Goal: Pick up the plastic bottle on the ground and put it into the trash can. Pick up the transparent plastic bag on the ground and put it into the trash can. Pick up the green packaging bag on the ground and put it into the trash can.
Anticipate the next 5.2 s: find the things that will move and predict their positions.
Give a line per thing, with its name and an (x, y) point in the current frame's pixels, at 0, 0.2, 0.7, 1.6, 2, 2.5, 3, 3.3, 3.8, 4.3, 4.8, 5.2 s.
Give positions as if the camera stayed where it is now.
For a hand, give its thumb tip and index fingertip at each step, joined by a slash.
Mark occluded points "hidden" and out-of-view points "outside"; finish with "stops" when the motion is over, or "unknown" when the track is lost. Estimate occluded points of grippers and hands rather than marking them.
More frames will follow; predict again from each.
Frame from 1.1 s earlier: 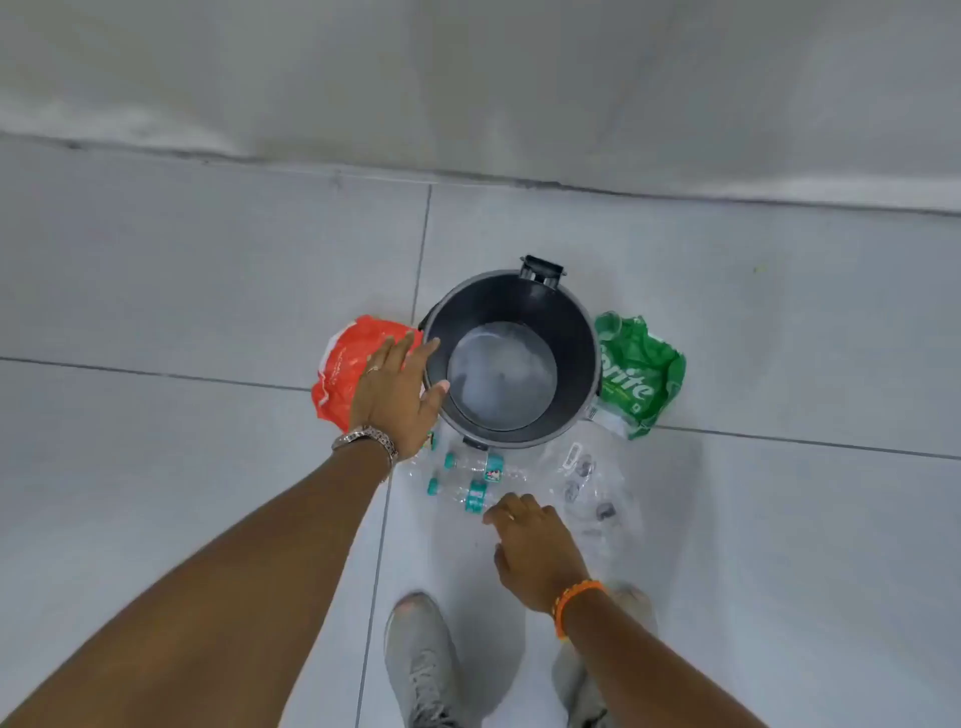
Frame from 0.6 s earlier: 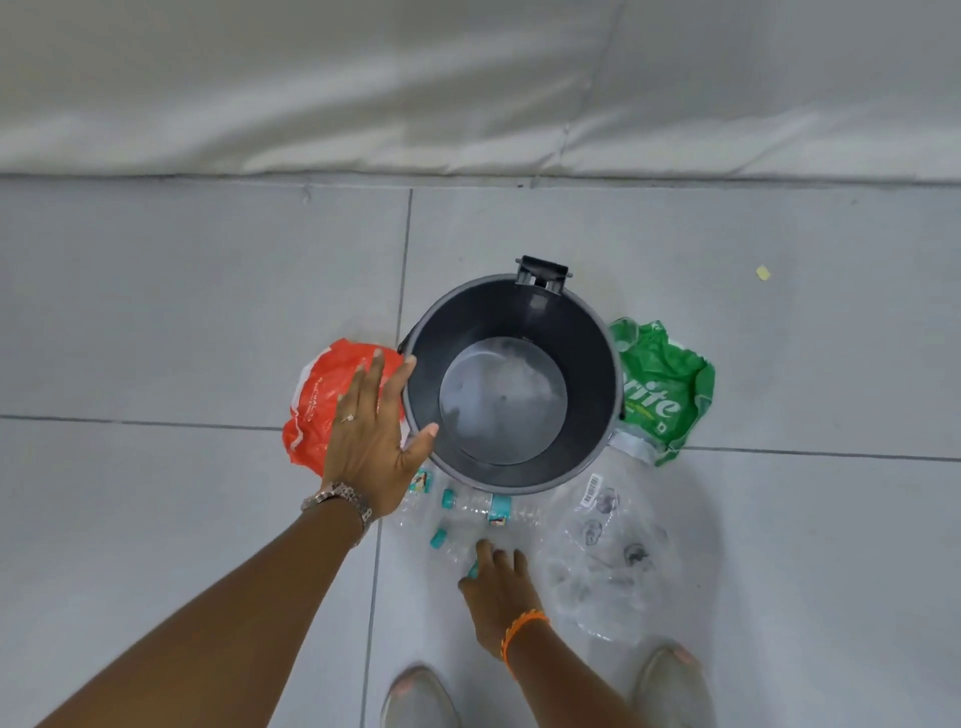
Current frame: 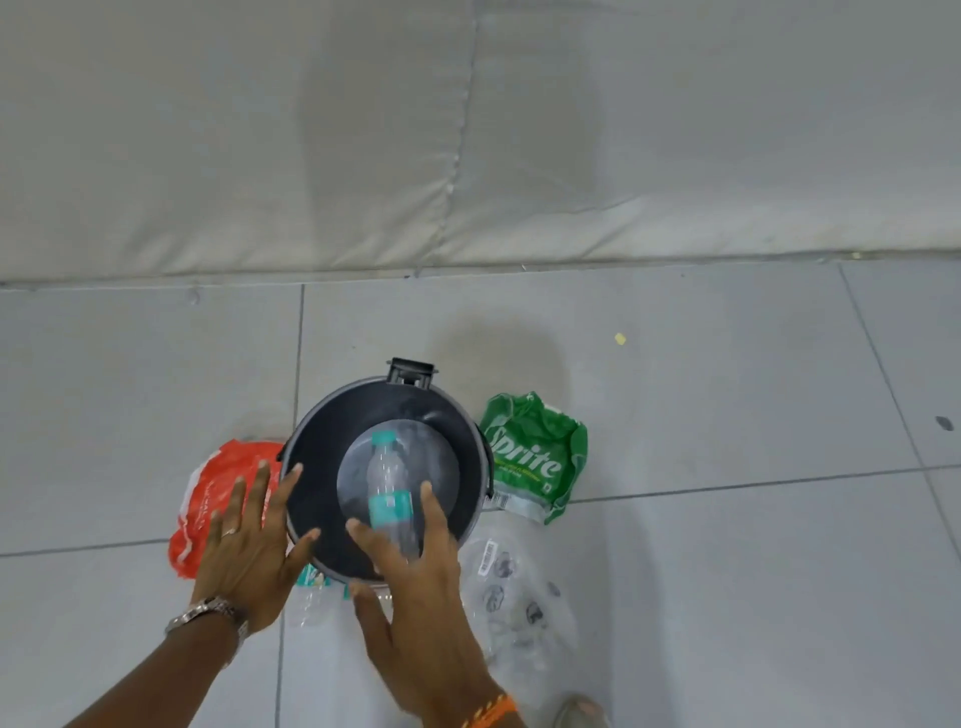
clear plastic bottle with teal cap: (378, 594) (378, 594) (392, 591) (323, 510) (323, 510) (323, 510) hidden hidden hidden hidden hidden hidden
transparent plastic bag: (515, 608) (515, 608) (515, 608) (515, 608) (472, 615) (514, 553) (380, 468) (375, 480) stops
green Sprite packaging bag: (532, 456) (532, 456) (532, 456) (532, 456) (532, 456) (532, 456) (532, 456) (532, 456) (537, 511) (530, 556) (485, 435) (396, 469)
left hand: (318, 519)/(293, 473) (317, 523)/(294, 468) (314, 525)/(300, 472) (308, 525)/(293, 470) (307, 525)/(292, 473) (311, 527)/(283, 465) (310, 526)/(283, 466) (308, 525)/(285, 470) (305, 525)/(289, 472) (303, 522)/(288, 472) (304, 528)/(279, 470) (308, 532)/(274, 478)
right hand: (350, 573)/(350, 521) (442, 591)/(438, 571) (405, 638)/(395, 598) (471, 605)/(470, 593) (504, 648)/(512, 621) (560, 666)/(558, 609) (385, 533)/(400, 502) (508, 498)/(512, 483) (500, 567)/(511, 516) (515, 577)/(512, 575) (440, 499)/(485, 432) (391, 495)/(398, 475)

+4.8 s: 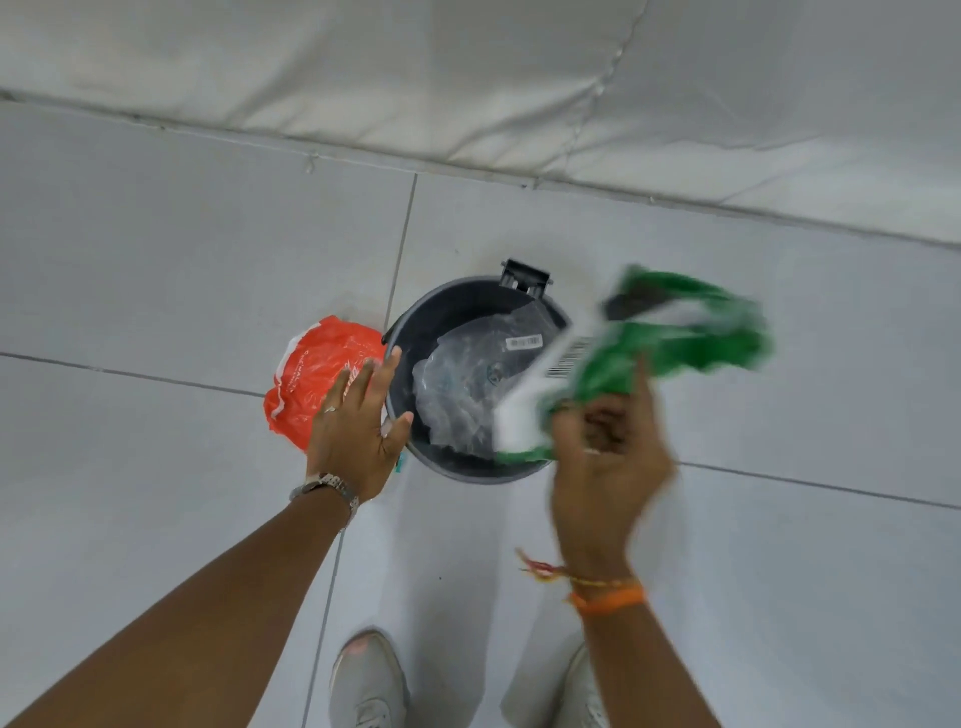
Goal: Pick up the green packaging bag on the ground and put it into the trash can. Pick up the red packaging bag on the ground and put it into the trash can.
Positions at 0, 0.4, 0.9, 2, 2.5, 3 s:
green Sprite packaging bag: (631, 357) (488, 380) stops
red Coca-Cola packaging bag: (321, 381) (321, 381) (321, 381) (321, 381) (329, 376) (497, 342)
left hand: (403, 410)/(389, 350) (408, 415)/(380, 357) (400, 509)/(395, 493) (348, 457)/(361, 439) (369, 481)/(349, 455) (419, 477)/(433, 431)
right hand: (567, 411)/(633, 353) (482, 402)/(488, 386) (565, 354)/(564, 337) (586, 358)/(571, 359) (587, 358)/(574, 363) (613, 339)/(605, 332)

